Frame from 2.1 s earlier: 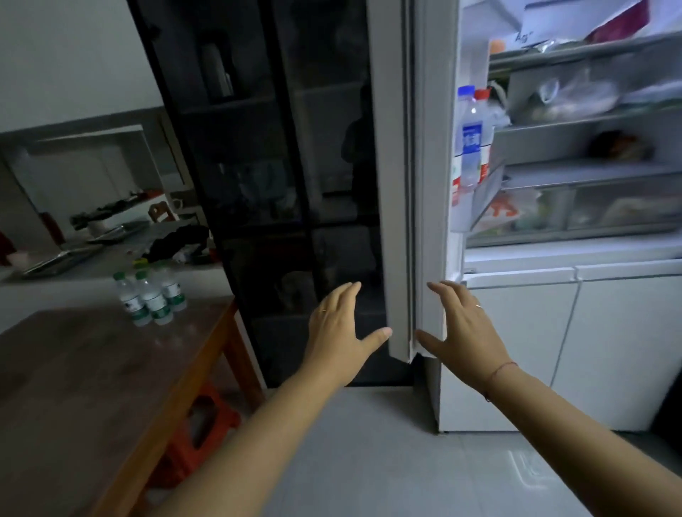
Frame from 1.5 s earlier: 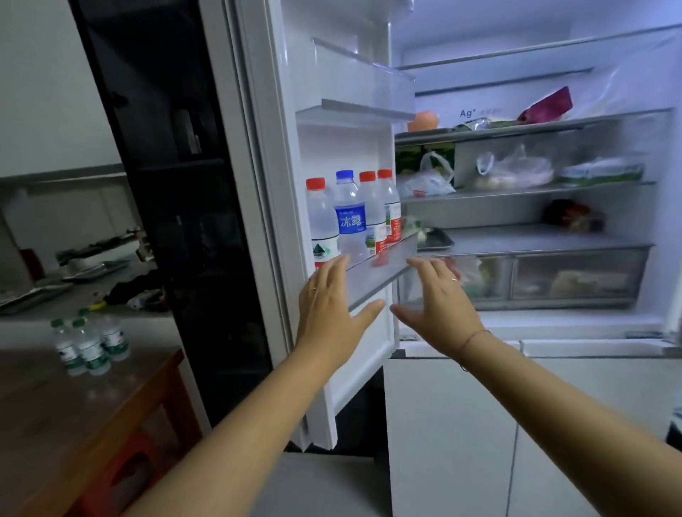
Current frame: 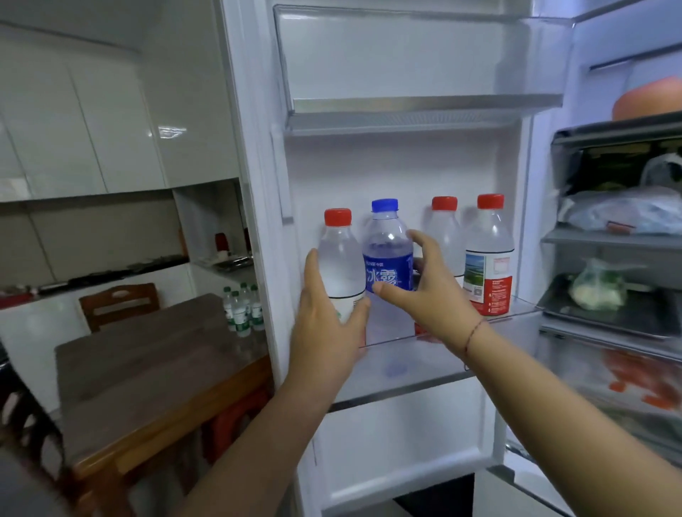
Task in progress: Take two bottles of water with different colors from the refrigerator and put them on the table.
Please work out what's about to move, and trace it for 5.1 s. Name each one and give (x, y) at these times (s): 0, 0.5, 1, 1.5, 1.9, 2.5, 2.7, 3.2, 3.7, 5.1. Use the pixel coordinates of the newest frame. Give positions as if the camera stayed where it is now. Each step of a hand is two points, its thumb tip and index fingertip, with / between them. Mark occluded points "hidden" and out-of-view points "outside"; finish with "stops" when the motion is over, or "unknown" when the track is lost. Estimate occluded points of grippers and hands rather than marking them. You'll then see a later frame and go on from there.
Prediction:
red-capped water bottle: (342, 280) (342, 290) (336, 237) (172, 327) (31, 414) (76, 403) (112, 376) (160, 338) (203, 317) (248, 318)
blue-capped water bottle: (388, 276) (394, 279) (409, 231) (245, 311) (89, 397) (127, 383) (154, 358) (195, 332) (232, 312) (265, 309)
left hand: (374, 292)/(322, 246) (376, 307)/(328, 276) (383, 264)/(317, 206) (217, 349)/(166, 290) (70, 422)/(15, 382) (87, 402)/(75, 387) (122, 376)/(108, 362) (168, 337)/(154, 326) (208, 318)/(199, 307) (252, 314)/(244, 309)
right hand: (373, 281)/(400, 229) (376, 294)/(401, 247) (380, 247)/(421, 186) (206, 341)/(254, 245) (41, 428)/(99, 335) (100, 392)/(127, 359) (135, 364)/(155, 339) (182, 335)/(196, 319) (222, 314)/(234, 302) (256, 312)/(264, 302)

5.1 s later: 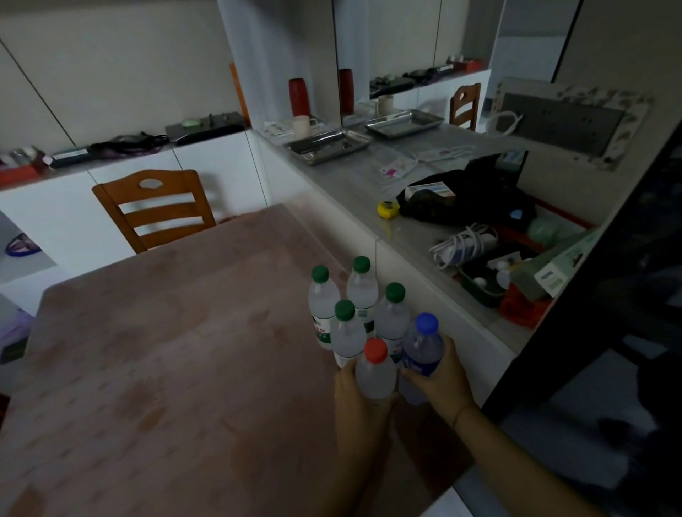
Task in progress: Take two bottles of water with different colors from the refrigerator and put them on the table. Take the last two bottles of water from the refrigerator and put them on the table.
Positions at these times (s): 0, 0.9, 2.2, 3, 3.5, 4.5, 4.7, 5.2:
left hand: (393, 387)/(368, 361) outside/(332, 483) unknown
right hand: (399, 374)/(420, 336) outside unknown

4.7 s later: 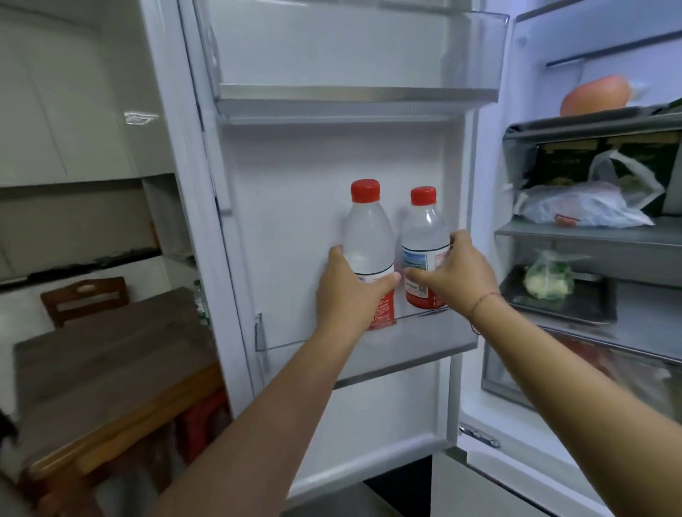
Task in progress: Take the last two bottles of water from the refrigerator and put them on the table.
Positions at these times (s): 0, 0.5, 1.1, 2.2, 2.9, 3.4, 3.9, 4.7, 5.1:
red-capped water bottle: (370, 258) (310, 210) outside (106, 358) (180, 320) (218, 318) (227, 320) (232, 322) (234, 322)
red-capped water bottle: (424, 256) (428, 177) (66, 387) (152, 343) (202, 318) (241, 305) (248, 307) stops
left hand: (401, 271)/(360, 249) (354, 243)/(301, 203) outside (110, 355)/(102, 346) (179, 319)/(172, 310) (219, 313)/(212, 310) (231, 311)/(227, 312) (235, 318)/(228, 316) (223, 326)/(219, 319)
right hand: (403, 269)/(437, 245) (392, 204)/(441, 157) outside/(69, 344) (131, 350)/(156, 325) (188, 319)/(206, 305) (229, 304)/(245, 295) (238, 308)/(250, 299) (243, 308)/(262, 295) (244, 318)/(266, 304)

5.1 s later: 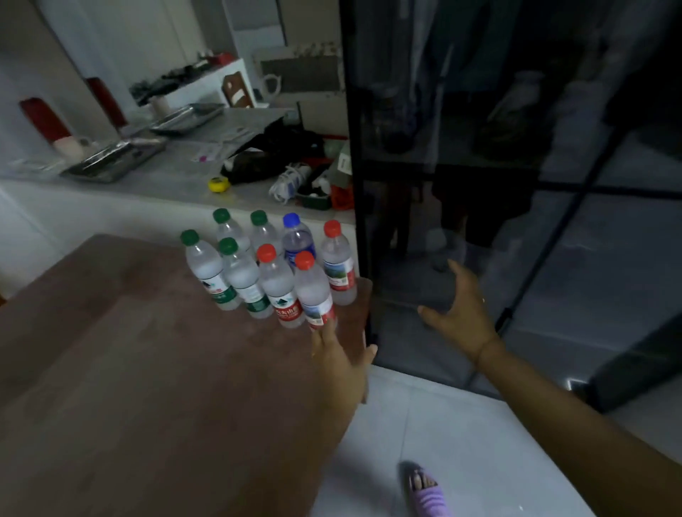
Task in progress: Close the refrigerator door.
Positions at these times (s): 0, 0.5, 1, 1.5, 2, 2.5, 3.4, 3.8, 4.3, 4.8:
left hand: (376, 341)/(328, 317) (574, 377)/(527, 305) unknown
right hand: (416, 307)/(448, 260) outside unknown

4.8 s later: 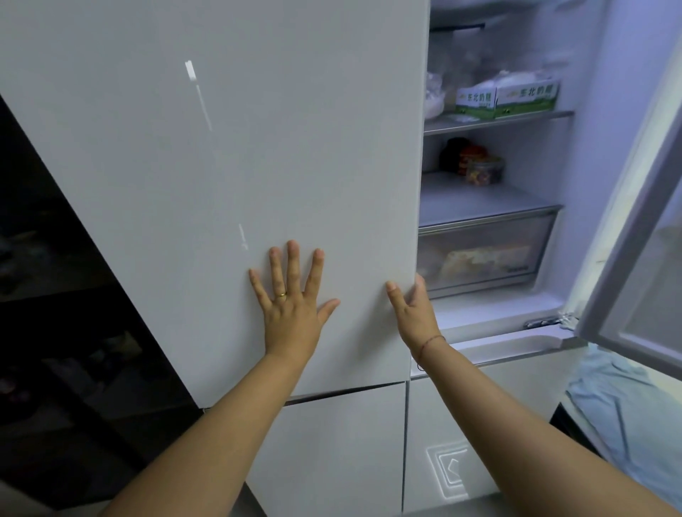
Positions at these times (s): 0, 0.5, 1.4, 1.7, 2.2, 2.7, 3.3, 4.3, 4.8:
left refrigerator door: (245, 187) (244, 185) (257, 163) stops
right refrigerator door: (643, 272) (643, 272) (643, 272) (643, 272) (643, 272) outside hidden (591, 150) (570, 151)
left hand: (336, 297)/(311, 249) (331, 295)/(310, 244) (425, 321)/(408, 266) (564, 334)/(537, 276) outside outside outside (476, 219)/(442, 142) (424, 217)/(417, 148)
right hand: (389, 282)/(399, 268) (384, 271)/(391, 260) (493, 321)/(508, 304) (674, 358)/outside outside outside outside (448, 307)/(508, 252) (435, 289)/(464, 236)

